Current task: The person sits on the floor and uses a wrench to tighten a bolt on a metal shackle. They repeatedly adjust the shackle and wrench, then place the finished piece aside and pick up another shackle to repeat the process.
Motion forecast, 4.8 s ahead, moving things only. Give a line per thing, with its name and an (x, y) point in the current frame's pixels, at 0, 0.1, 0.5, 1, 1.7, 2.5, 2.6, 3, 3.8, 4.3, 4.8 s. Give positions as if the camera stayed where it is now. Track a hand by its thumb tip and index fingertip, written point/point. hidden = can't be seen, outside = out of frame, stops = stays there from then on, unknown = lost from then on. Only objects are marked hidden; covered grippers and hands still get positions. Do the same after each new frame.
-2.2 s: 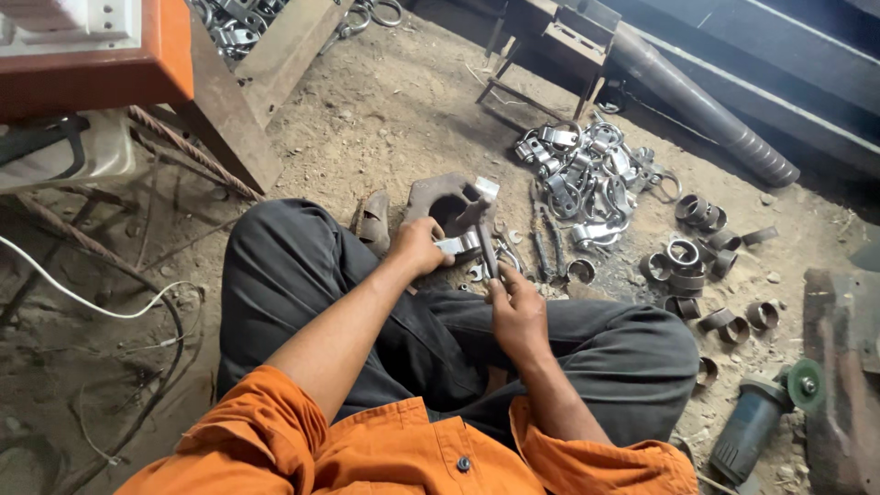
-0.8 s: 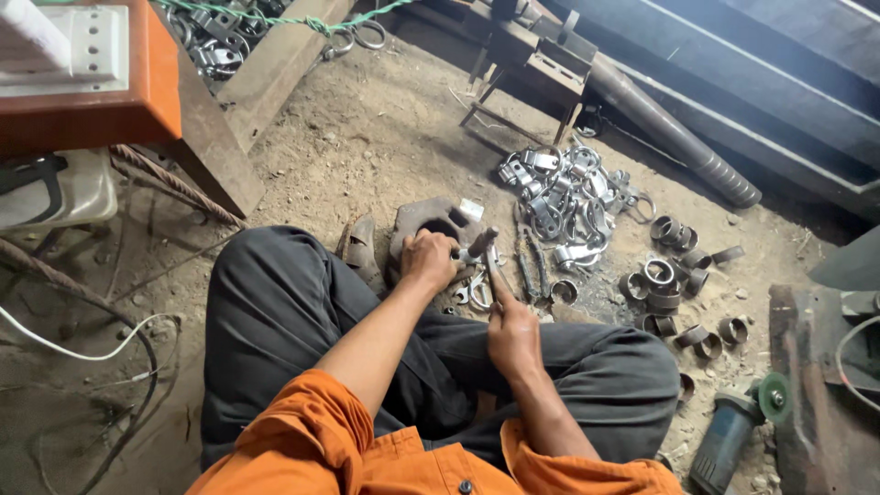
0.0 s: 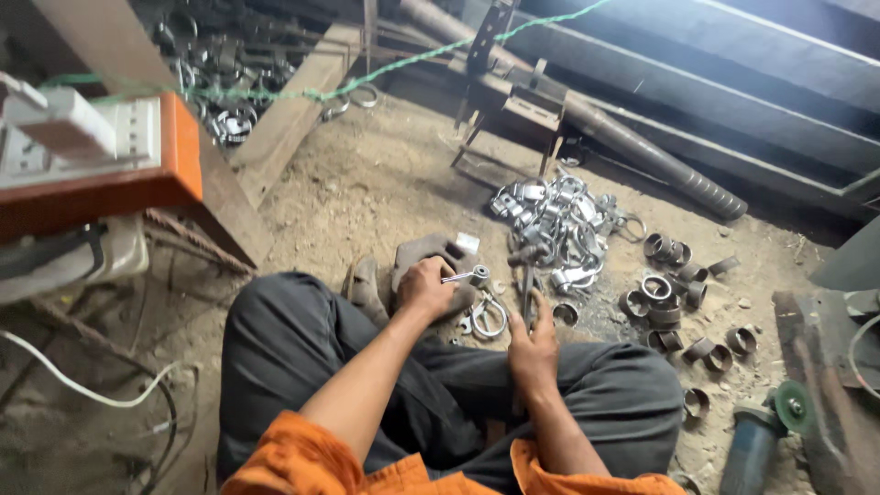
metal-handled hammer: (527, 293) (521, 297) (451, 336) (453, 333) (441, 336) (441, 336) (441, 336) (441, 336) (441, 336) (442, 330) (511, 296)
shiny flat bracket with rolled end: (465, 276) (467, 258) (487, 260) (468, 244) (401, 272) (407, 285) (404, 281) (410, 329) (409, 347) (400, 340) hidden
steel ring shackle: (488, 318) (488, 318) (488, 318) (488, 318) (488, 318) (493, 288) (492, 285) (480, 282) (451, 288) (431, 272) (448, 277)
left hand: (458, 282)/(449, 276) (457, 267)/(450, 262) (472, 275)/(466, 273) (454, 265)/(461, 263) (392, 270)/(397, 265) (389, 280)/(389, 274) (389, 269)/(386, 265) (418, 265)/(425, 262) (427, 274)/(432, 291) (400, 256)/(407, 272) (441, 266)/(440, 275)
right hand: (515, 315)/(536, 287) (508, 319)/(531, 291) (473, 357)/(467, 319) (470, 368)/(448, 337) (498, 313)/(503, 301) (490, 298)/(496, 304) (493, 288)/(497, 293) (495, 293)/(488, 296) (465, 328)/(468, 326) (442, 353)/(447, 329) (510, 326)/(508, 304)

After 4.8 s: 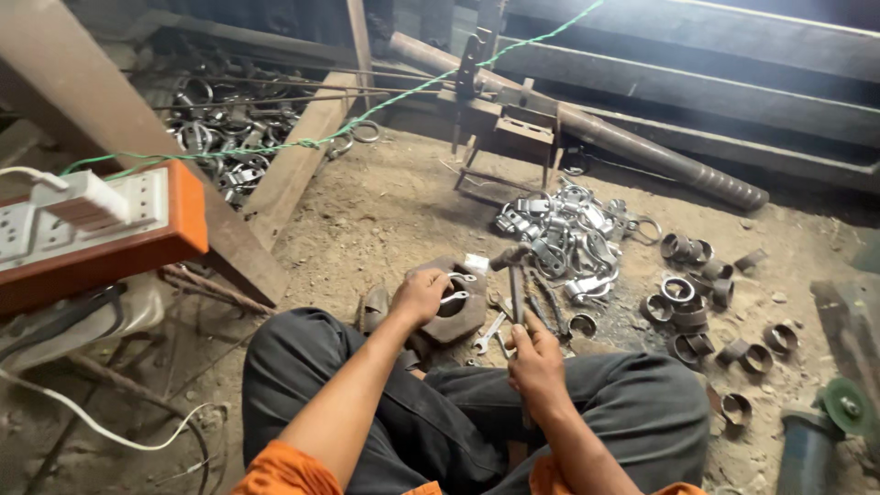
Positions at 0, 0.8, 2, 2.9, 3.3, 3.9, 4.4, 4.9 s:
metal-handled hammer: (517, 300) (579, 250) (541, 286) (513, 285) (548, 260) (549, 292) (500, 311) (483, 333)
shiny flat bracket with rolled end: hidden hidden hidden hidden hidden hidden (444, 357) (461, 367)
steel ring shackle: (452, 287) (451, 290) (497, 306) (457, 294) (456, 293) (454, 289) (476, 281) (489, 294)
left hand: (447, 277)/(448, 286) (441, 287)/(439, 290) (496, 315)/(492, 313) (447, 288)/(448, 293) (449, 292)/(444, 296) (445, 285)/(443, 289) (451, 267)/(467, 278) (463, 280)/(479, 287)
right hand: (516, 330)/(514, 308) (555, 296)/(573, 267) (521, 304)/(531, 284) (509, 315)/(514, 291) (540, 307)/(538, 290) (537, 321)/(548, 296) (494, 344)/(508, 310) (506, 296)/(493, 284)

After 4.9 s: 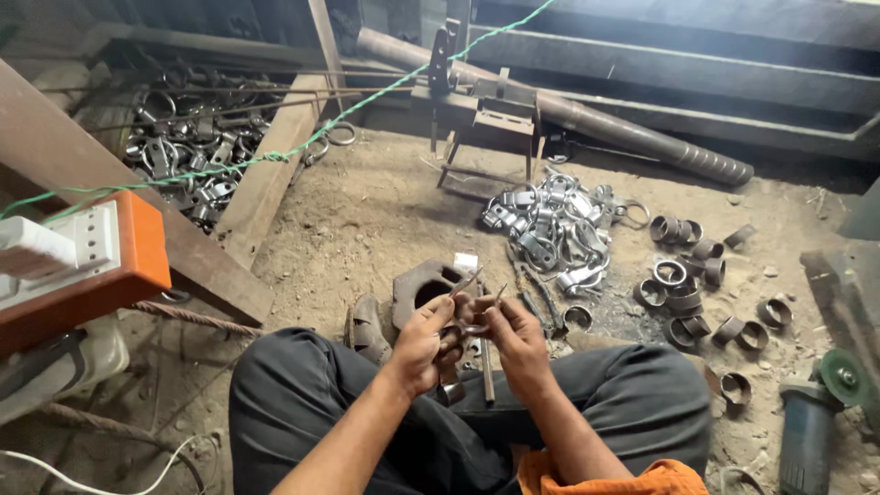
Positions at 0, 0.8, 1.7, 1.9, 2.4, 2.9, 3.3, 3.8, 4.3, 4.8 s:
shiny flat bracket with rolled end: (450, 389) (424, 332) (434, 311) (434, 312) (440, 312) (449, 295) (460, 301) (457, 311) (439, 323) (452, 327)
steel ring shackle: (474, 309) (460, 361) (473, 343) (457, 358) (464, 338) hidden hidden hidden (466, 355) (478, 366)
left hand: (446, 298)/(464, 304) (377, 270)/(395, 263) (421, 299)/(444, 316) (417, 295)/(441, 311) (438, 298)/(449, 306) (453, 286)/(451, 308) (465, 294)/(470, 297) (462, 309)/(467, 316) (425, 294)/(445, 316) (433, 303)/(457, 313)
right hand: (491, 311)/(478, 299) (440, 357)/(443, 329) (455, 349)/(464, 320) (480, 335)/(465, 330) (466, 328)/(460, 309) (515, 345)/(521, 343) (504, 346)/(509, 341) (497, 334)/(513, 331) (521, 317)/(506, 314) (521, 321)/(510, 315)

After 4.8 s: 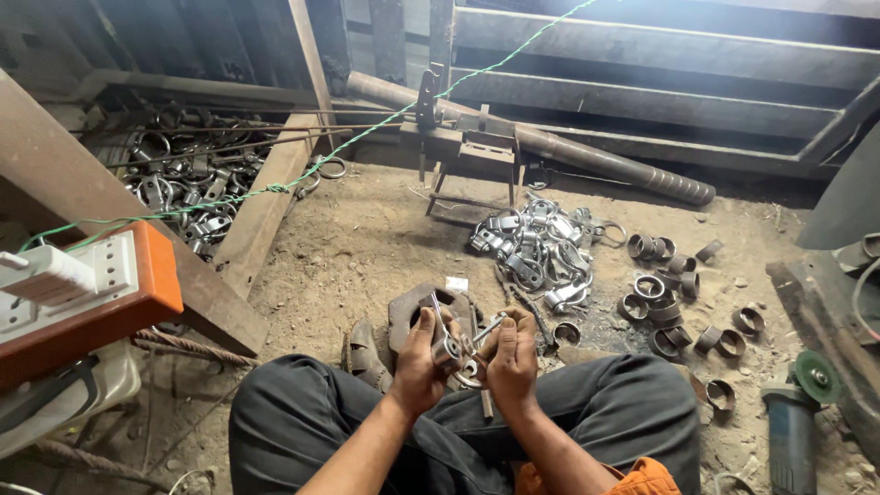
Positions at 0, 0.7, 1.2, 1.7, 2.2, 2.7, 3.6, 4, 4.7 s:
shiny flat bracket with rolled end: (443, 331) (437, 327) (433, 324) (437, 324) (429, 318) (453, 306) (444, 307) stops
steel ring shackle: (470, 367) (465, 368) (460, 369) (460, 371) (458, 369) (473, 357) (468, 360) (465, 347) (459, 354)
steel bolt: (488, 329) (476, 330) (463, 337) (461, 338) (454, 328) hidden hidden hidden hidden
left hand: (423, 309)/(447, 317) (427, 317)/(449, 317) (426, 315)/(447, 308) (431, 310)/(452, 306) (417, 306)/(443, 303) (454, 337)/(465, 310) (459, 334)/(457, 312) (446, 329)/(450, 308) (432, 300)/(449, 311)
right hand: (508, 321)/(498, 317) (494, 320)/(490, 317) (470, 329)/(467, 327) (467, 334)/(482, 320) (457, 341)/(461, 316) (488, 322)/(486, 309) (465, 335)/(468, 318) (453, 356)/(466, 310) (462, 339)/(447, 348)

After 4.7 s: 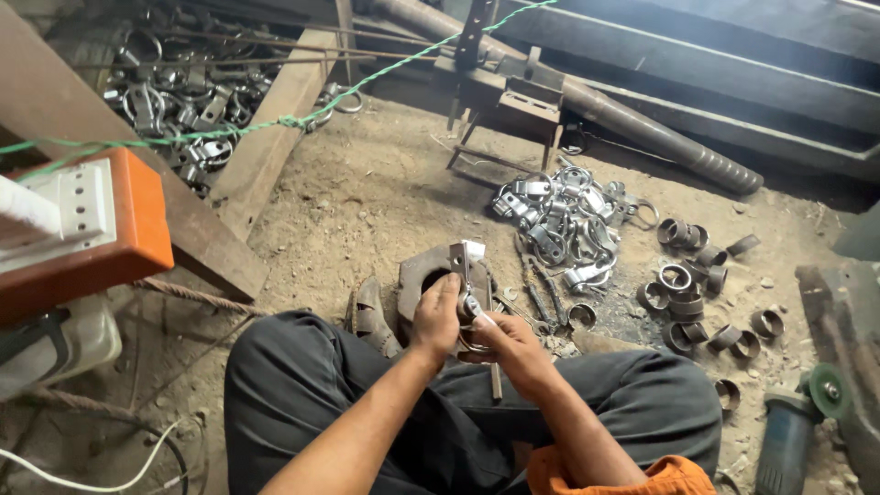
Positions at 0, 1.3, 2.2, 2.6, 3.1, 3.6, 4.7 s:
shiny flat bracket with rolled end: (463, 279) (436, 263) (432, 270) (447, 293) (463, 305) stops
steel ring shackle: (476, 334) (459, 319) (453, 317) (455, 349) (466, 365) stops
small metal nut: hidden hidden hidden (492, 342) (478, 341) (475, 334) (477, 332)
left hand: (454, 274)/(469, 286) (427, 264)/(448, 277) (421, 264)/(434, 273) (440, 291)/(444, 302) (457, 302)/(460, 313) (454, 298)/(460, 308) (454, 295)/(458, 307)
right hand: (482, 319)/(463, 326) (487, 353)/(491, 354) (469, 358)/(490, 347) (491, 342)/(499, 338) (477, 350)/(482, 336) (478, 343)/(478, 330) (494, 345)/(478, 326)

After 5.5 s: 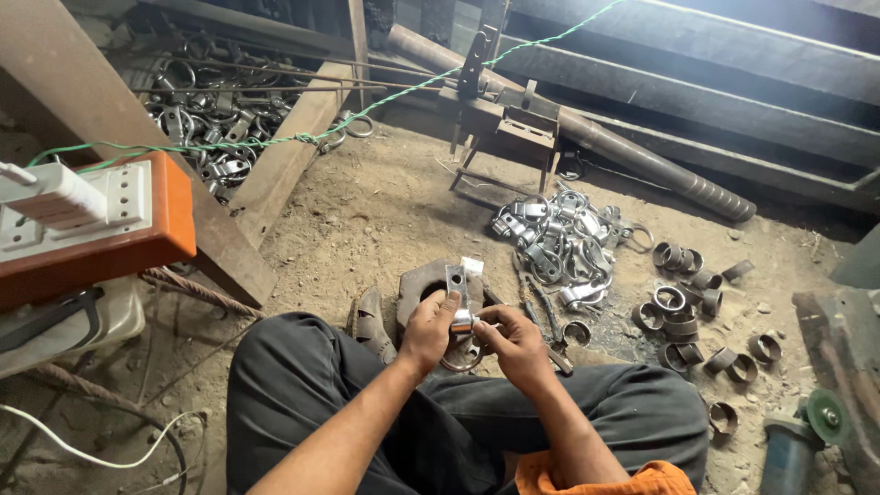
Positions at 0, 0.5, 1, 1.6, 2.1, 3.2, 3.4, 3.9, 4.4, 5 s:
shiny flat bracket with rolled end: (458, 296) (468, 292) (467, 293) (472, 292) (478, 289) (449, 255) (450, 255) (450, 258) (429, 274) (437, 283)
steel ring shackle: (462, 352) (473, 350) (466, 350) (467, 351) (476, 340) (462, 312) (460, 311) (461, 314) (444, 329) (447, 337)
small silver wrench: hidden hidden hidden hidden hidden hidden hidden hidden (489, 343) (520, 314)
left hand: (456, 292)/(458, 317) (470, 298)/(479, 303) (465, 297)/(467, 310) (470, 298)/(474, 311) (487, 296)/(486, 298) (468, 265)/(466, 275) (469, 264)/(466, 277) (469, 270)/(467, 279) (438, 276)/(449, 282) (436, 287)/(442, 301)
right hand: (479, 324)/(476, 320) (490, 316)/(481, 314) (489, 320)/(485, 318) (490, 318)/(488, 321) (500, 314)/(490, 325) (498, 323)/(513, 333) (485, 317)/(500, 314) (487, 320)/(504, 319) (490, 348)/(498, 364) (515, 323)/(507, 320)

